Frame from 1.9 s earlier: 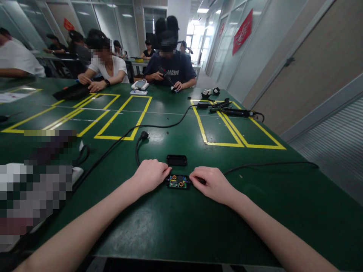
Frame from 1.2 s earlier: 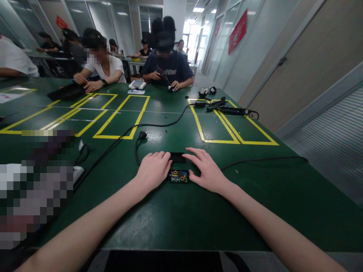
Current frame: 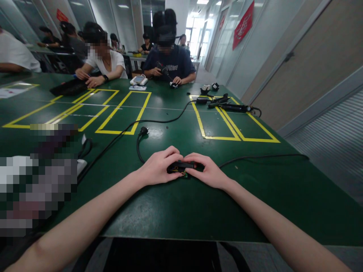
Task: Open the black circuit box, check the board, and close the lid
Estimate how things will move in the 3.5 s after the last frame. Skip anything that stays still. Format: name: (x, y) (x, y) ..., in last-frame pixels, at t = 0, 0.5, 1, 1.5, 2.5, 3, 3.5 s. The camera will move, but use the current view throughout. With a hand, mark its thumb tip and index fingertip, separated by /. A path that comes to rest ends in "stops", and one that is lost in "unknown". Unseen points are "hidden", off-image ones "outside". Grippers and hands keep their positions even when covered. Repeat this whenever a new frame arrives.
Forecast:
black box lid: (180, 165) (181, 169) (181, 167) (177, 155) (182, 162) stops
black box base: (179, 176) (181, 175) (181, 171) (177, 160) (182, 167) stops
left hand: (181, 173)/(183, 162) (180, 179)/(182, 166) (180, 174)/(180, 163) (169, 160)/(174, 153) (183, 170)/(180, 161) (182, 170)/(182, 160) (178, 166)/(183, 156)
right hand: (185, 169)/(181, 165) (184, 179)/(180, 170) (184, 175)/(179, 165) (187, 165)/(182, 155) (186, 169)/(183, 162) (185, 171)/(182, 162) (185, 175)/(185, 159)

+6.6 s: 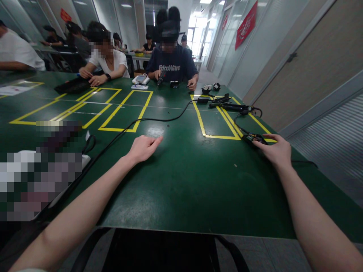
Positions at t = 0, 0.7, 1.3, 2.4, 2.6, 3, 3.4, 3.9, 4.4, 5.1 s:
black box lid: (255, 137) (256, 137) (196, 150) (182, 148) (183, 150) (183, 150) (181, 150) (180, 147) (178, 144) (178, 144)
black box base: (250, 142) (250, 142) (196, 166) (186, 178) (185, 179) (186, 178) (182, 169) (179, 167) stops
circuit board with power cord: (255, 139) (259, 140) (198, 160) (193, 161) (199, 158) (195, 161) (180, 160) (179, 158) (179, 155) (180, 154)
left hand: (162, 138)/(148, 149) (163, 139)/(149, 150) (171, 148)/(156, 156) (179, 177)/(179, 155) (179, 178)/(179, 156) (180, 176)/(180, 155) (174, 165)/(176, 157) (172, 162)/(174, 151) (169, 153)/(166, 155) (166, 152)/(159, 154)
right hand: (254, 141)/(261, 136) (256, 140)/(259, 139) (204, 166)/(199, 158) (200, 165)/(195, 155) (211, 158)/(207, 157) (207, 158)/(204, 161) (192, 159)/(189, 162) (192, 158)/(189, 160) (192, 155)/(188, 153) (195, 154)/(197, 160)

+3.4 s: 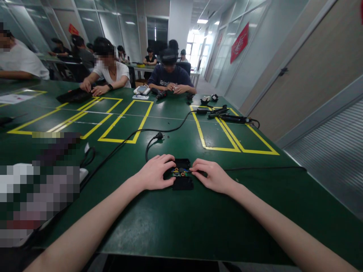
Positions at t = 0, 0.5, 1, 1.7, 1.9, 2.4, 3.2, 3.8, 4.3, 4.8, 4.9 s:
black box lid: (181, 163) (181, 160) (179, 156) stops
black box base: (183, 185) (180, 182) (179, 181) stops
circuit board with power cord: (180, 173) (180, 171) (179, 167) (180, 167) (181, 165) (183, 168) (179, 181) (178, 181) (180, 177) stops
left hand: (174, 179)/(176, 169) (173, 175)/(175, 164) (169, 165)/(166, 168) (166, 165)/(159, 167) (163, 163)/(162, 166) (164, 164)/(157, 173) (167, 175)/(160, 181) (164, 180)/(171, 173) (168, 175)/(172, 175) stops
right hand: (193, 172)/(190, 176) (193, 172)/(189, 173) (193, 168)/(188, 165) (195, 167)/(197, 173) (197, 166)/(198, 173) (199, 168)/(205, 180) (192, 176)/(193, 185) (192, 177)/(191, 182) (191, 178)/(185, 177) (192, 177)/(187, 177) (193, 175)/(187, 176)

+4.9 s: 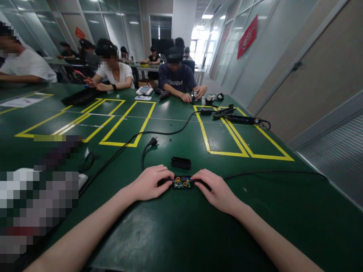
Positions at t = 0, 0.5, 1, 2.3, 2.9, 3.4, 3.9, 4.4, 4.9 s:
black box lid: (181, 162) (181, 162) (181, 162) (181, 162) (184, 168) (183, 170) (184, 171) (183, 176) (183, 180)
left hand: (171, 181)/(173, 182) (172, 178)/(174, 180) (170, 177)/(174, 177) (175, 185)/(181, 175) (174, 185)/(180, 176) (176, 185)/(180, 180) (174, 186)/(175, 181) (173, 186)/(168, 180) (173, 187)/(176, 178)
right hand: (196, 182)/(190, 183) (196, 181)/(192, 183) (196, 183)/(189, 179) (190, 185)/(183, 177) (195, 174)/(189, 172) (194, 173)/(189, 169) (193, 175)/(190, 173) (192, 180)/(192, 178) (193, 191)/(196, 185)

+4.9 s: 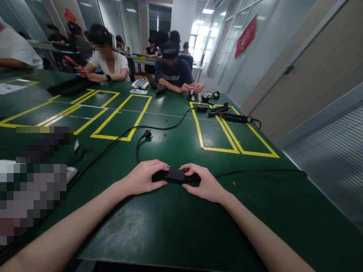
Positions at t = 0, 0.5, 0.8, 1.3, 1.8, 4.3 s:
black box lid: (175, 175) (174, 177) (175, 177) (175, 176) (178, 183) (262, 150)
black box base: (175, 181) (175, 182) (175, 182) (175, 182) (178, 189) (255, 159)
left hand: (165, 182)/(169, 173) (170, 185)/(173, 174) (172, 185)/(171, 177) (174, 186)/(172, 177) (175, 189)/(173, 178) (170, 180)/(174, 176)
right hand: (185, 185)/(188, 180) (182, 184)/(182, 179) (180, 184)/(177, 178) (179, 184)/(177, 177) (179, 196)/(180, 185) (265, 154)/(266, 155)

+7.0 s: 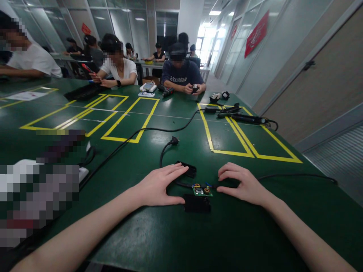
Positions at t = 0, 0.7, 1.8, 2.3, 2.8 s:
black box base: (197, 203) (196, 200) (187, 196) (186, 195) (184, 192)
circuit board with power cord: (202, 190) (191, 185) (185, 182) (186, 181) (184, 179)
left hand: (184, 204)/(190, 168) (185, 199)/(181, 163) (174, 190)/(179, 171) (174, 187)/(179, 170) (170, 177)/(170, 176)
right hand: (215, 187)/(220, 184) (207, 185)/(211, 190) (198, 192)/(191, 175) (197, 191)/(191, 174) (196, 187)/(191, 171)

